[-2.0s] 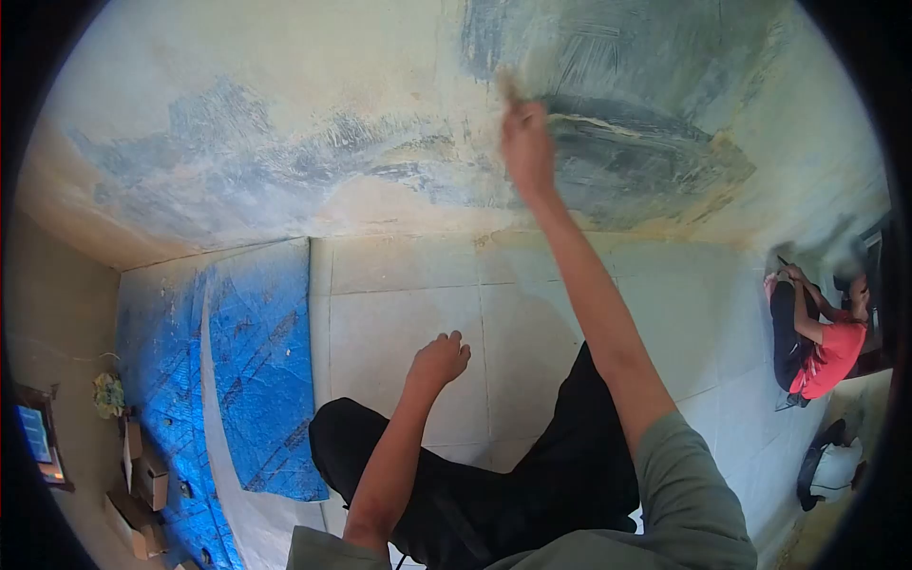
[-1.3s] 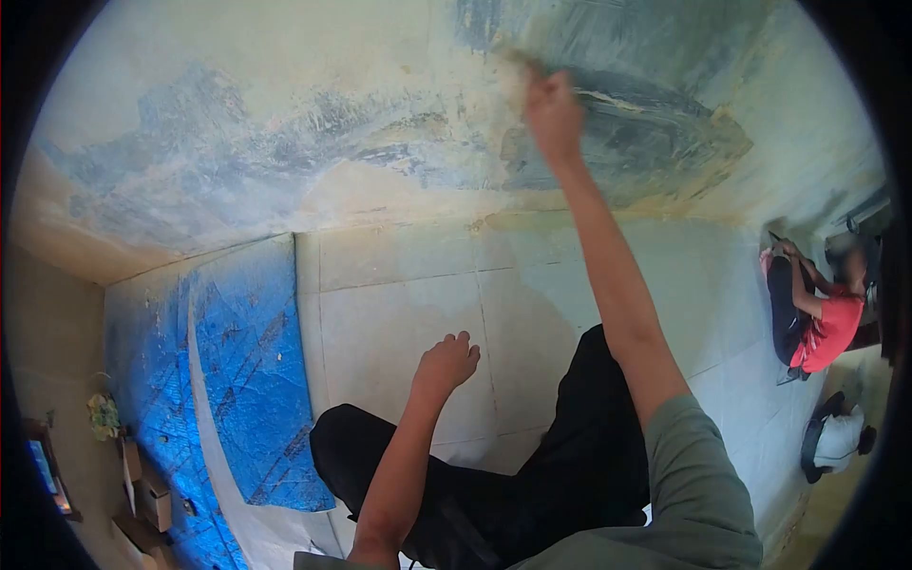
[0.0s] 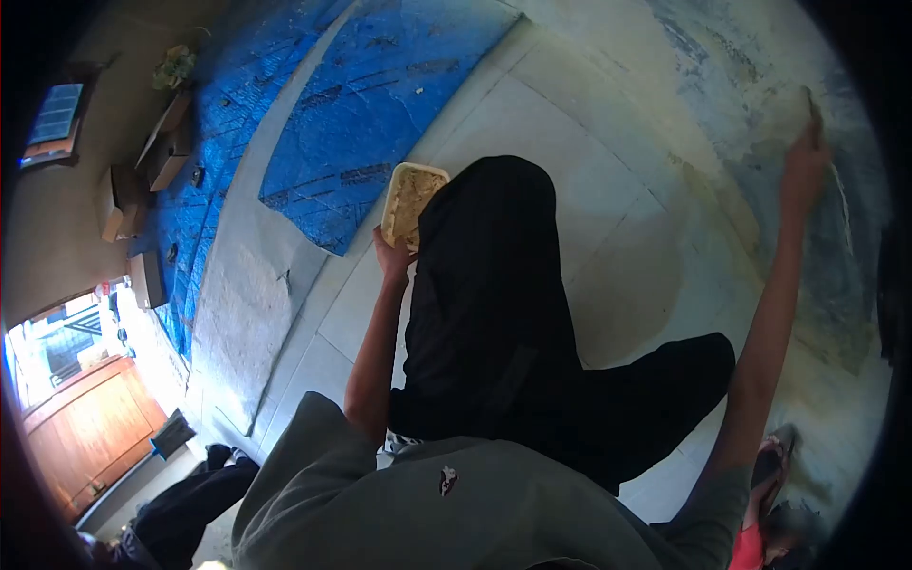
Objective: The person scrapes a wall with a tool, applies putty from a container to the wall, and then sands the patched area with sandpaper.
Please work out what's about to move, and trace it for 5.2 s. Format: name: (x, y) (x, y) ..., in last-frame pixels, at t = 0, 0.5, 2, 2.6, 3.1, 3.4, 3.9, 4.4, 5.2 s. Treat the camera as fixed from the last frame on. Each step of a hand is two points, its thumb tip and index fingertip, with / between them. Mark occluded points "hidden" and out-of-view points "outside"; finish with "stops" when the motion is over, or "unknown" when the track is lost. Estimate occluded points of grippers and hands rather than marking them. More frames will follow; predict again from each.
small flat putty scraper: (814, 114) (830, 140) (792, 129) hidden hidden hidden (718, 195) (713, 196) (834, 143)
cream rectangular putty container: (413, 207) (478, 107) (553, 147) (545, 148) stops
left hand: (401, 236)/(386, 221) (450, 131)/(441, 116) (539, 156)/(531, 145) (536, 180)/(536, 168) (583, 203)/(581, 189) (584, 218)/(582, 212) (595, 241)/(594, 236) (615, 237)/(627, 237) (667, 255)/(671, 241)
right hand: (799, 138)/(811, 115) (811, 150)/(831, 137) (782, 130)/(808, 110) (779, 131)/(803, 111) (783, 130)/(804, 109) (780, 138)/(794, 112) (717, 213)/(718, 192) (713, 217)/(712, 211) (820, 125)/(834, 136)

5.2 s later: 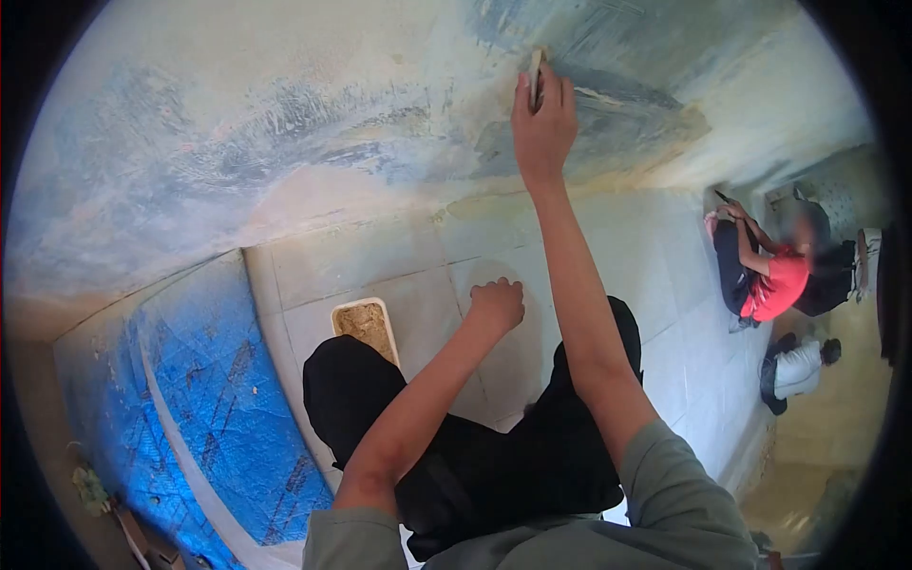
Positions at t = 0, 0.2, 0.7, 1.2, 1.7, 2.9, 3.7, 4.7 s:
small flat putty scraper: (536, 77) (511, 69) (521, 63) (546, 58) (495, 75) (485, 85) (478, 74) (518, 89)
left hand: (511, 310)/(502, 294) (508, 310)/(498, 297) (482, 296)/(472, 285) (479, 309)/(467, 301) (475, 307)/(461, 297) (480, 317)/(466, 307) (483, 310)/(471, 303) (475, 313)/(461, 303)
right hand: (511, 80)/(529, 68) (497, 78)/(511, 64) (509, 81)/(510, 67) (510, 83)/(509, 67) (500, 90)/(497, 68) (482, 96)/(487, 75) (495, 94)/(485, 83) (526, 110)/(527, 105)

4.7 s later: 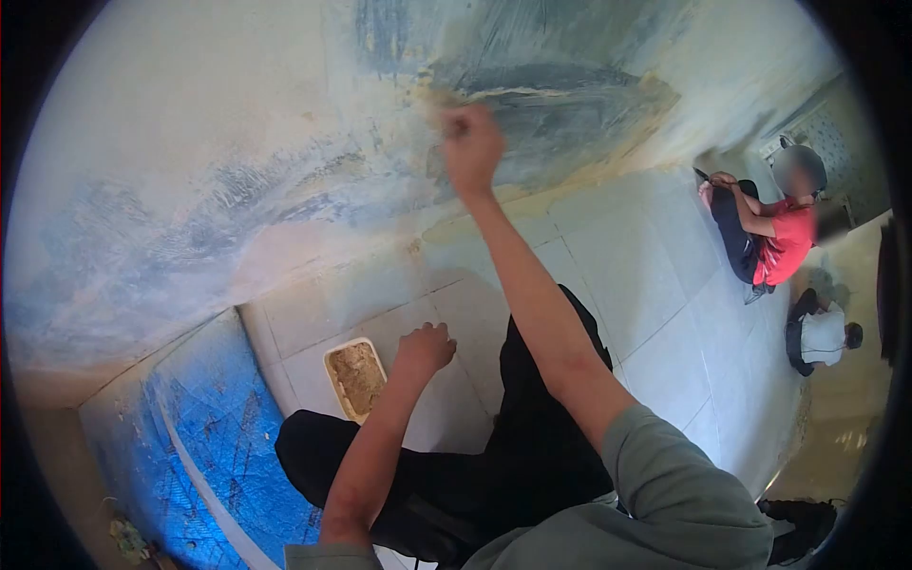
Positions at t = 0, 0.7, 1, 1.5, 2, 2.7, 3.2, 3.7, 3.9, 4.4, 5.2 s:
small flat putty scraper: (445, 108) (423, 129) (422, 129) (486, 130) (414, 144) (440, 152) (417, 143) (477, 142) (399, 163) (482, 155) (431, 175)
left hand: (454, 340)/(440, 332) (453, 349)/(440, 339) (463, 360)/(450, 347) (475, 358)/(462, 340) (468, 355)/(455, 341) (450, 363)/(441, 349) (462, 357)/(449, 347) (468, 356)/(451, 346) (470, 362)/(452, 354) (482, 344)/(456, 350) (427, 292)/(412, 328)
right hand: (459, 127)/(456, 122) (421, 135)/(426, 133) (441, 143)/(439, 140) (436, 155)/(432, 151) (427, 161)/(422, 156) (395, 174)/(393, 169) (422, 156)/(420, 151) (447, 156)/(447, 153) (414, 182)/(410, 178) (461, 174)/(465, 168) (419, 187)/(421, 184)

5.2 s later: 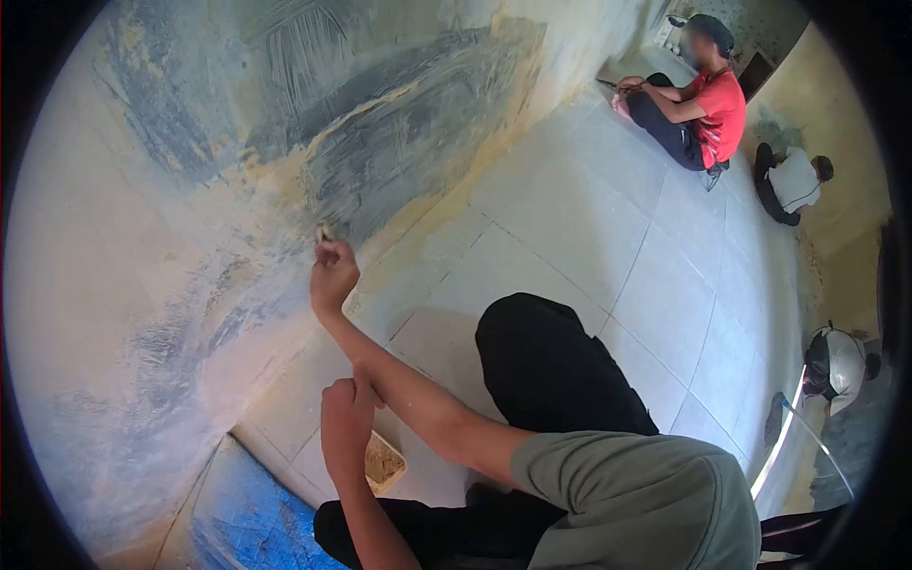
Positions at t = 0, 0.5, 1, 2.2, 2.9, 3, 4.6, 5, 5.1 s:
small flat putty scraper: (325, 237) (307, 243) (272, 263) (225, 102) (275, 133) (282, 129) hidden hidden hidden
left hand: (364, 362)/(372, 399) (338, 341)/(353, 373) (329, 338)/(353, 371) (286, 340)/(320, 364) (295, 330)/(327, 360) (296, 333)/(325, 364) (412, 359)/(405, 361) (407, 363)/(395, 365) (403, 366)/(391, 367)
right hand: (320, 254)/(319, 250) (307, 256)/(304, 253) (281, 274)/(280, 269) (259, 127)/(238, 122) (292, 160)/(282, 158) (300, 150)/(294, 150) (297, 211)/(287, 214) (313, 214)/(308, 210) (314, 239)/(306, 236)

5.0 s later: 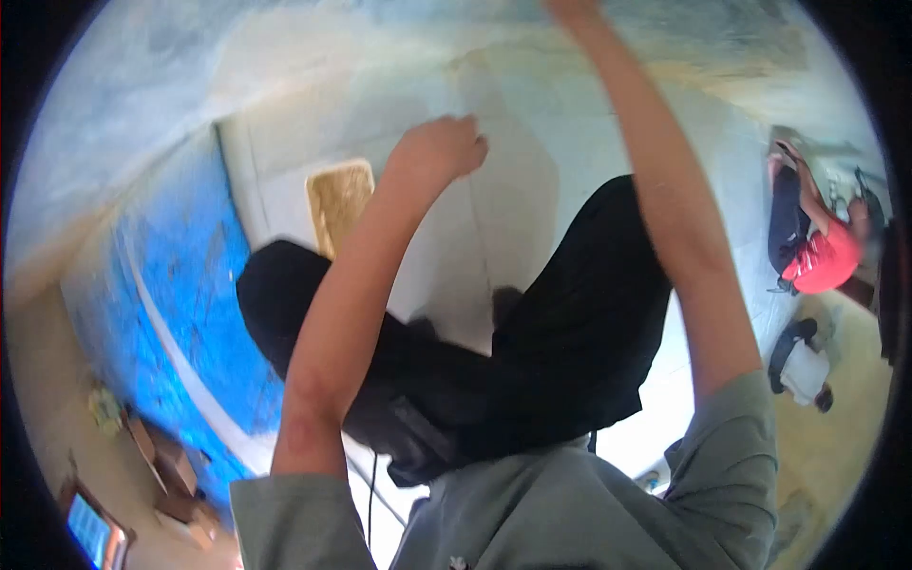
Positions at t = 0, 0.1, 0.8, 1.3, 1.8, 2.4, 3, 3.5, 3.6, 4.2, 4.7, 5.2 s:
small flat putty scraper: hidden hidden outside outside outside outside outside outside outside outside (538, 5) (451, 2)
left hand: (479, 143)/(459, 137) (476, 142)/(456, 135) (489, 403)/(479, 341) (411, 466)/(396, 418) (445, 372)/(429, 322) (361, 430)/(348, 410) (406, 379)/(395, 359) (358, 334)/(348, 319) (355, 330)/(344, 316) (428, 296)/(412, 277) (601, 229)/(595, 207) (498, 146)/(502, 134)
right hand: outside outside outside outside outside outside outside (452, 10)/(451, 10) (450, 6)/(449, 3) outside (536, 23)/(540, 16) (463, 14)/(463, 12)

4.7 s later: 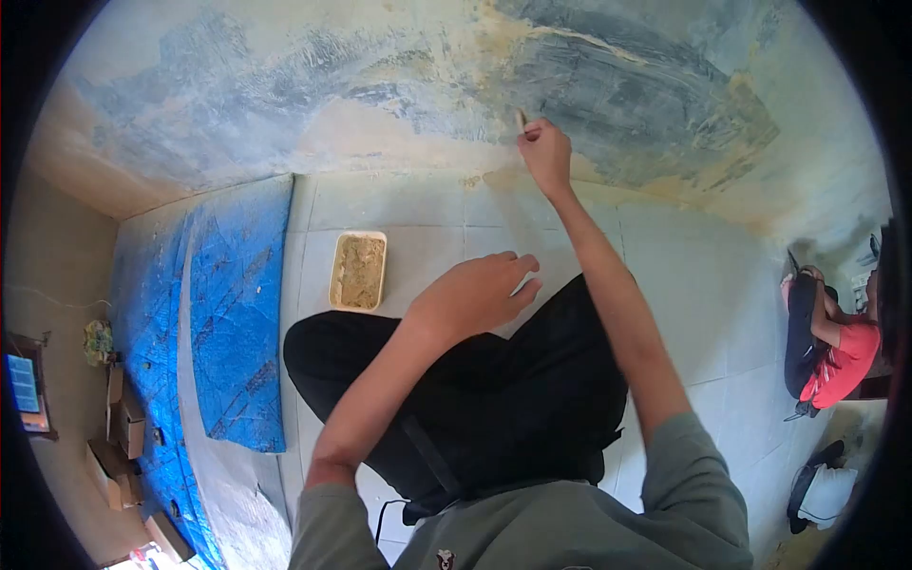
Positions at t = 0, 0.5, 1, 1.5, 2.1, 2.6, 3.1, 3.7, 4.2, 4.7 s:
small flat putty scraper: (522, 124) (471, 126) (496, 114) (464, 123) (521, 106) (501, 111) (484, 114) (500, 110) (445, 196) (494, 213)
left hand: (528, 280)/(530, 268) (486, 243)/(492, 235) (490, 252)/(497, 244) (489, 252)/(495, 246) (487, 250)/(492, 245) (490, 253)/(495, 249) (490, 251)/(497, 248) (485, 244)/(492, 240) (456, 231)/(440, 209) (475, 229)/(470, 213)
right hand: (519, 139)/(524, 134) (478, 136)/(479, 134) (489, 123)/(494, 121) (471, 132)/(474, 130) (501, 117)/(505, 120) (493, 118)/(498, 120) (480, 124)/(483, 123) (489, 122)/(490, 122) (447, 214)/(455, 207) (488, 238)/(494, 226)

